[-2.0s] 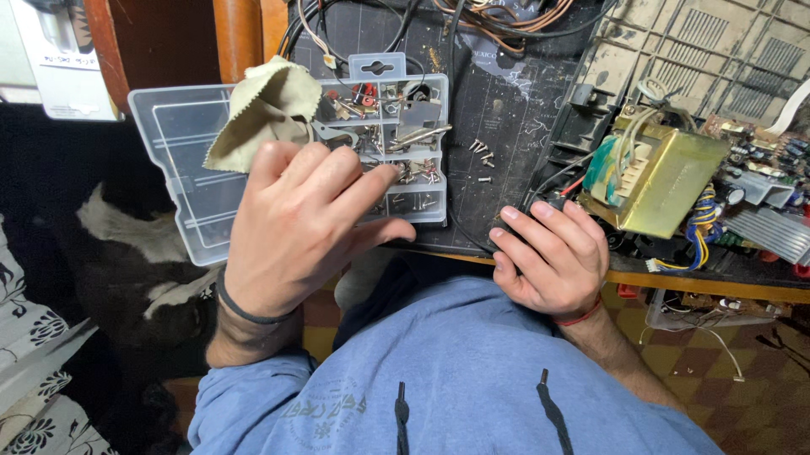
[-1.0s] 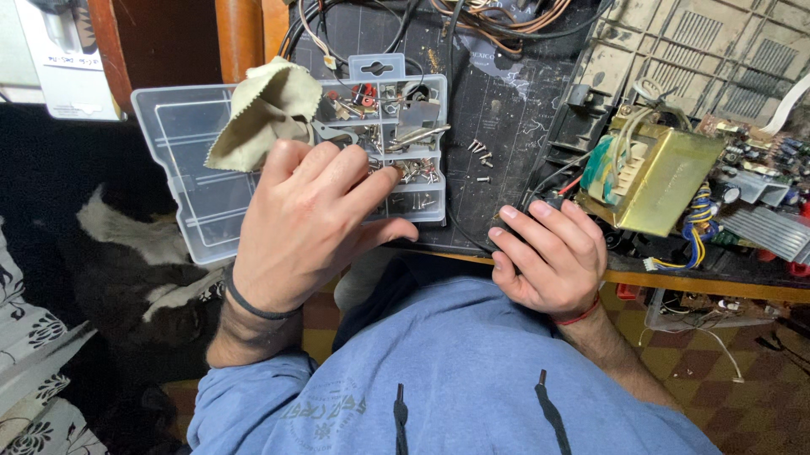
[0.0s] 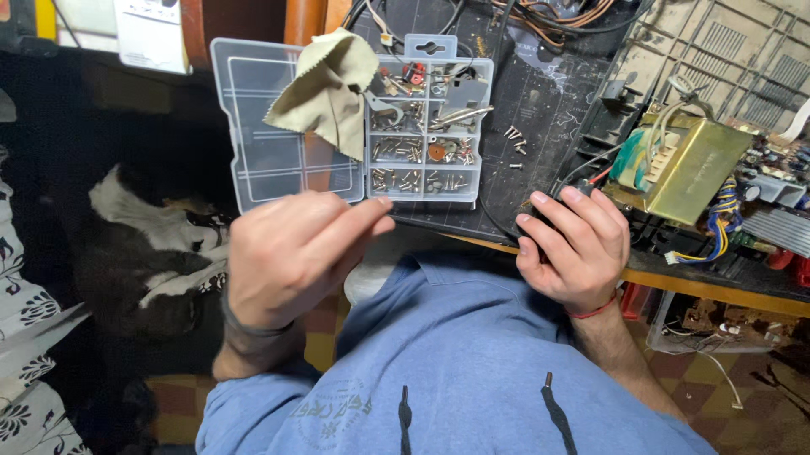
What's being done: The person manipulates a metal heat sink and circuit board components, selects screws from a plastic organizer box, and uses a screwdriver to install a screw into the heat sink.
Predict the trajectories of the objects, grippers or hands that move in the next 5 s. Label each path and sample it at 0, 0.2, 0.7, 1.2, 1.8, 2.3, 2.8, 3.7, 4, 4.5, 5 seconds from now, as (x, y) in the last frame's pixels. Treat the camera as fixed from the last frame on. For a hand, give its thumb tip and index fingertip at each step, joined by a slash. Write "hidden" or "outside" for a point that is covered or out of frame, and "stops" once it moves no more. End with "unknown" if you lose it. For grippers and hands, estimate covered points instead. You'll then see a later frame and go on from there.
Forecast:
left hand: (389, 225)/(384, 201) (411, 239)/(408, 193) (426, 220)/(396, 155) (435, 210)/(410, 159) (421, 196)/(395, 166) (373, 156)/(367, 141) (390, 188)/(370, 160) (400, 190)/(364, 131) (417, 204)/(364, 166) (442, 220)/(399, 159) (411, 205)/(371, 158)

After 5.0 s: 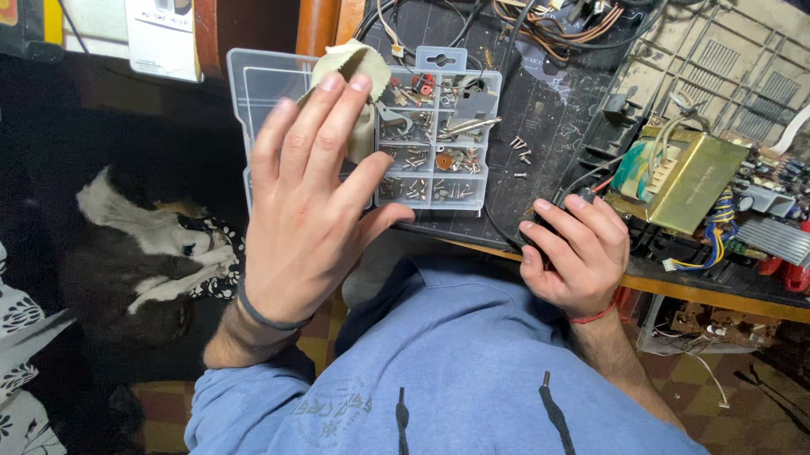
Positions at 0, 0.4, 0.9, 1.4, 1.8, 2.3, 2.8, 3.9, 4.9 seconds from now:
left hand: (424, 214)/(382, 167) (366, 192)/(389, 177) (366, 190)/(373, 197) (367, 196)/(370, 194) (399, 204)/(416, 193) (388, 191)/(383, 197) (390, 187)/(391, 192) (518, 269)/(517, 259) (553, 178)/(561, 177)
right hand: (526, 248)/(521, 227) (525, 248)/(521, 226) (525, 248)/(522, 226) (526, 247)/(522, 226) (525, 247)/(521, 226) (525, 248)/(521, 226) (524, 249)/(520, 228) (526, 273)/(527, 244) (682, 353)/(670, 328)

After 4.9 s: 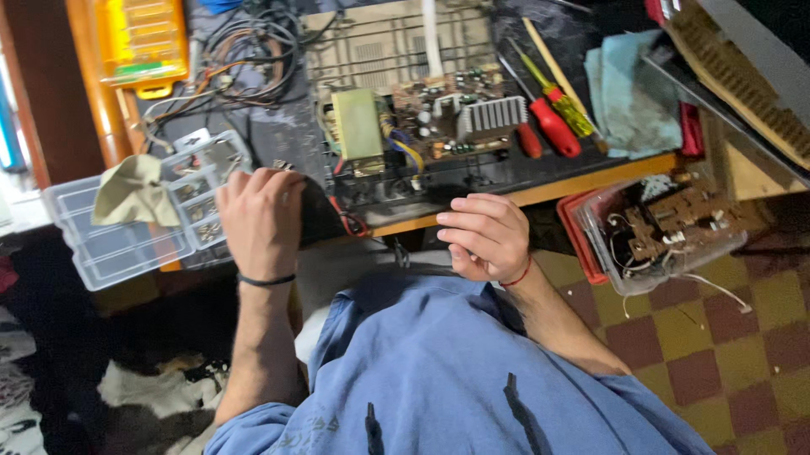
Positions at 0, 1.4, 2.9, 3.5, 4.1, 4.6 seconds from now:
finned aluminum heat sink: (491, 119) (491, 119) (454, 145) (445, 157) (444, 158) (431, 161)
small silver screw: hidden (484, 181) (509, 151) (490, 189) (479, 173) hidden
left hand: (303, 187)/(302, 183) (479, 188)/(463, 185) (437, 166)/(425, 146) (439, 187)/(431, 148) (445, 189)/(431, 150) (433, 195)/(411, 151)
right hand: (447, 248)/(438, 235) (490, 180)/(488, 182) (512, 158)/(512, 155) (495, 184)/(497, 186) (476, 173)/(481, 171) (458, 168)/(465, 155)

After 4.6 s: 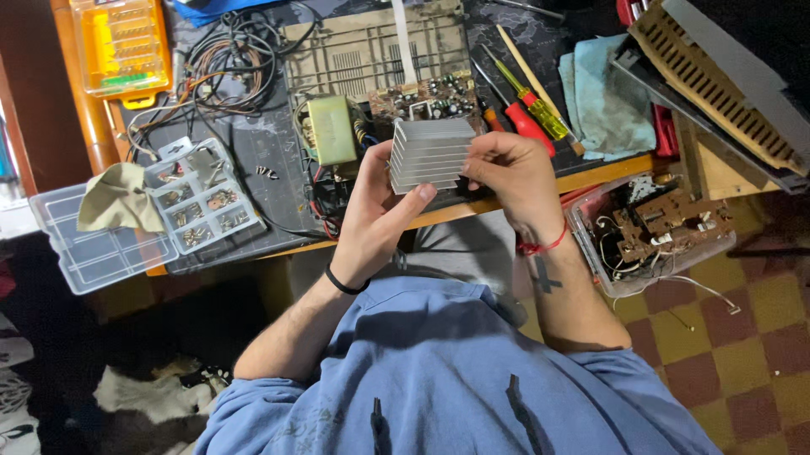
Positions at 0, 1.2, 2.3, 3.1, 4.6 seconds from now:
finned aluminum heat sink: (429, 155) (368, 164) (376, 167) (383, 164) (399, 156)
left hand: (428, 186)/(410, 142) (382, 198)/(358, 159) (388, 197)/(385, 161) (398, 196)/(390, 158) (413, 188)/(403, 155)
right hand: (455, 165)/(462, 152) (412, 171)/(405, 163) (410, 177)/(415, 170) (421, 182)/(414, 170) (514, 131)/(526, 113)

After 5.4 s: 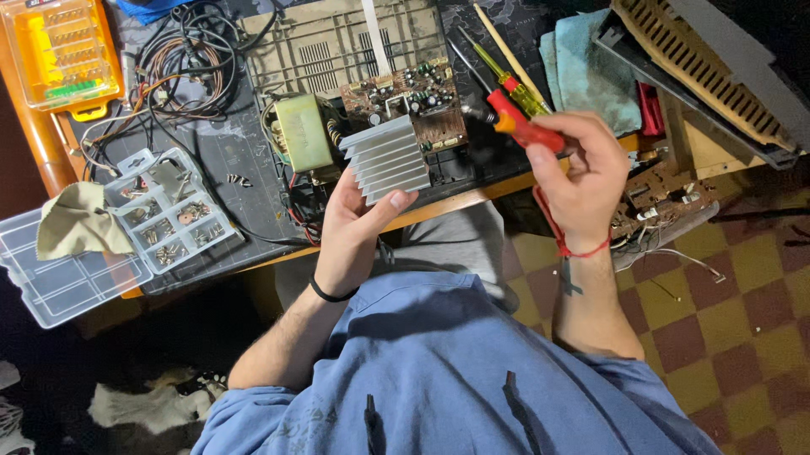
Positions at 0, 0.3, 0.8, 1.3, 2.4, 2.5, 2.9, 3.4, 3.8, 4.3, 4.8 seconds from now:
red screwdriver with orange collar: (526, 131) (509, 164) (492, 168) (487, 171) (461, 186) (460, 184) (458, 189) (450, 194) stops
small silver screw: hidden (427, 165) (422, 169) (423, 172) (414, 176) stops
left hand: (405, 192)/(390, 154) (400, 197)/(383, 155) (396, 201)/(379, 157) (397, 200)/(379, 158) (394, 202)/(376, 161) (395, 201)/(376, 159) (396, 202)/(378, 160) stops
right hand: (533, 141)/(540, 121) (514, 171)/(516, 151) (495, 171)/(497, 155) (491, 172)/(494, 158) (468, 188)/(467, 173) (468, 184)/(466, 170) (465, 193)/(461, 176) (458, 198)/(463, 182) (458, 195)/(465, 177) (459, 197)/(467, 184) (458, 200)/(467, 187)

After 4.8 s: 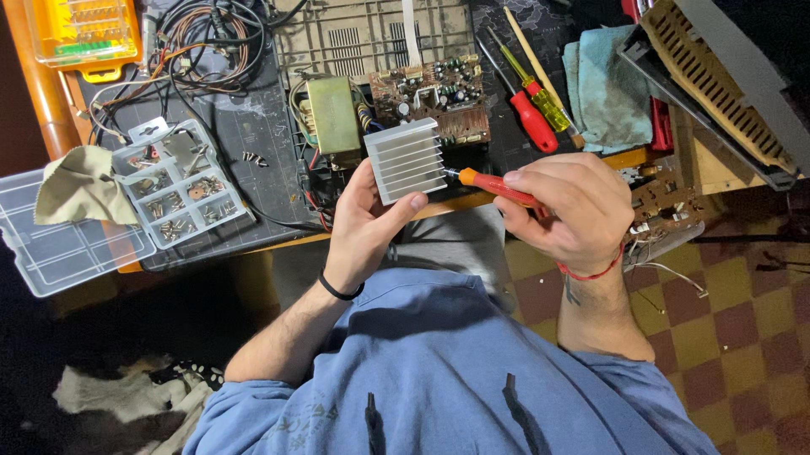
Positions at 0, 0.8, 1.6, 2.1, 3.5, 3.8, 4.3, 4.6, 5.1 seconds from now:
right hand: (495, 191)/(505, 179) (502, 192)/(512, 180) (505, 199)/(507, 188) (502, 203)/(504, 193) (516, 195)/(512, 196) (518, 194)/(516, 195) (512, 204)/(511, 204) (511, 215)/(507, 211) (515, 218)/(502, 210)

